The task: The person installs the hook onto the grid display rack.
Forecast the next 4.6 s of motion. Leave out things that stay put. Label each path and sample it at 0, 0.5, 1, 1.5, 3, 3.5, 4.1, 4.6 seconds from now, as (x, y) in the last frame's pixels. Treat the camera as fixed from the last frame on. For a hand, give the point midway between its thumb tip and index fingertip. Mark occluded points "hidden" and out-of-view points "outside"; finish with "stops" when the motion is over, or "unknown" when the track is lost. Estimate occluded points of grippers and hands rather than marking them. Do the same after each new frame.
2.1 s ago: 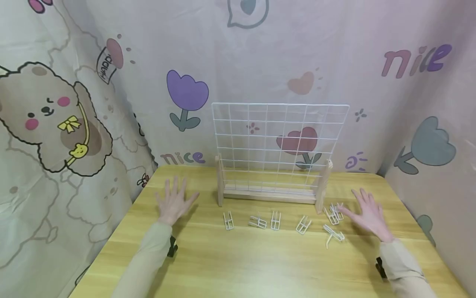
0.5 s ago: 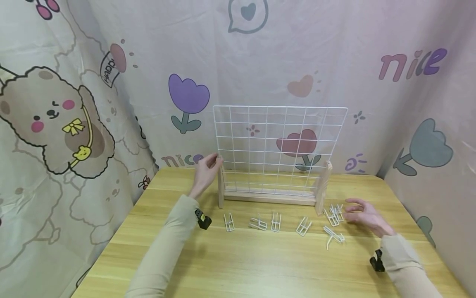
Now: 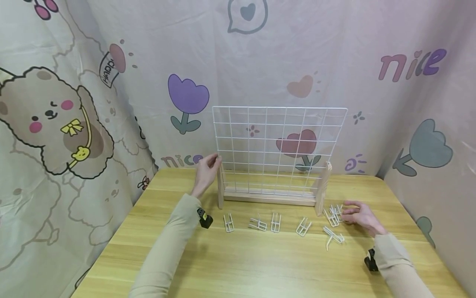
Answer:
white metal hook: (338, 214) (337, 213) (338, 212) (337, 212) (341, 186) (340, 179) (336, 163) (332, 147)
right hand: (342, 213) (340, 214) (341, 215) (339, 220) (339, 193) (340, 185) (335, 167) (331, 151)

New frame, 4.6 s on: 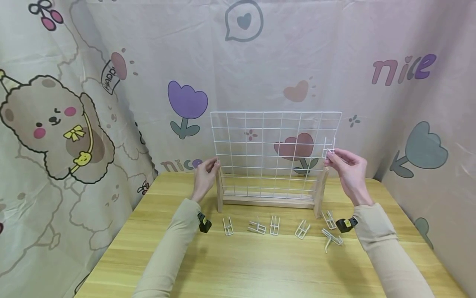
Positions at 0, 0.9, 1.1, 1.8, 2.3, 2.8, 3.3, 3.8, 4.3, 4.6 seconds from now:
white metal hook: (328, 150) (328, 136) (327, 135) stops
right hand: (327, 153) (326, 139) (325, 138) (324, 141) (324, 142) (324, 143) (323, 145) (323, 149) (320, 165) (323, 176)

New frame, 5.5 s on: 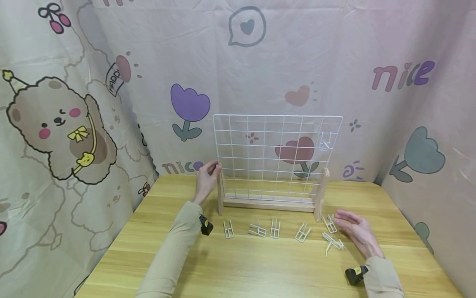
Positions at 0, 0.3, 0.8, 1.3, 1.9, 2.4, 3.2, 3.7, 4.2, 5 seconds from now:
white metal hook: (330, 224) (330, 224) (329, 224) (328, 223) (329, 223) (329, 223) (329, 222) (329, 222) (330, 219) (334, 212)
right hand: (334, 218) (329, 221) (328, 225) (328, 227) (328, 226) (329, 227) (327, 230) (327, 229) (327, 225) (332, 215)

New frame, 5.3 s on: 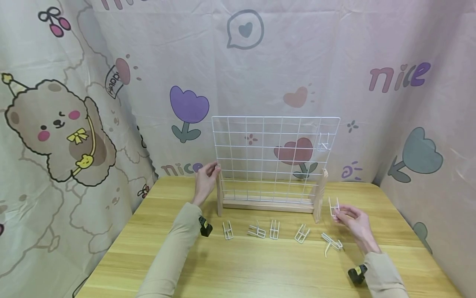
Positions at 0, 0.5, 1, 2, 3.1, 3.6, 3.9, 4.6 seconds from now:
white metal hook: (334, 208) (336, 200) (334, 194) (315, 176) (297, 151) (294, 145) (291, 142) (290, 140)
right hand: (333, 211) (335, 205) (334, 197) (314, 181) (295, 155) (291, 148) (289, 145) (287, 143)

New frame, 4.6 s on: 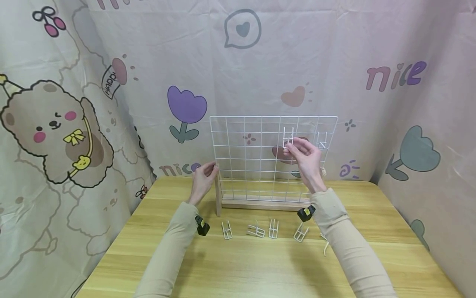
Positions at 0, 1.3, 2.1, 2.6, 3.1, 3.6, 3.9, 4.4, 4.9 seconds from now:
right hand: (286, 142) (284, 146) (286, 149) (286, 150) (288, 153) (296, 172) (307, 194) (326, 223) (325, 238)

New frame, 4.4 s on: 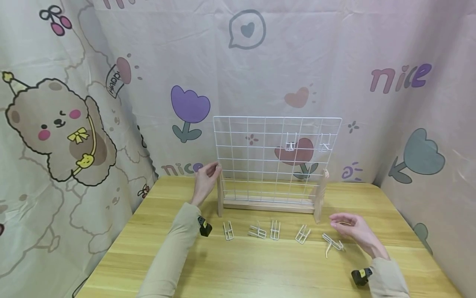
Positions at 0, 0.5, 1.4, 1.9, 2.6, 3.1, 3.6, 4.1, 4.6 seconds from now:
white metal hook: (332, 243) (332, 242) (327, 239) (327, 238) (329, 237) (329, 234) (329, 233) (327, 234) (328, 238)
right hand: (329, 225) (327, 240) (323, 237) (325, 240) (324, 238) (330, 233) (331, 236) (330, 236) (327, 233)

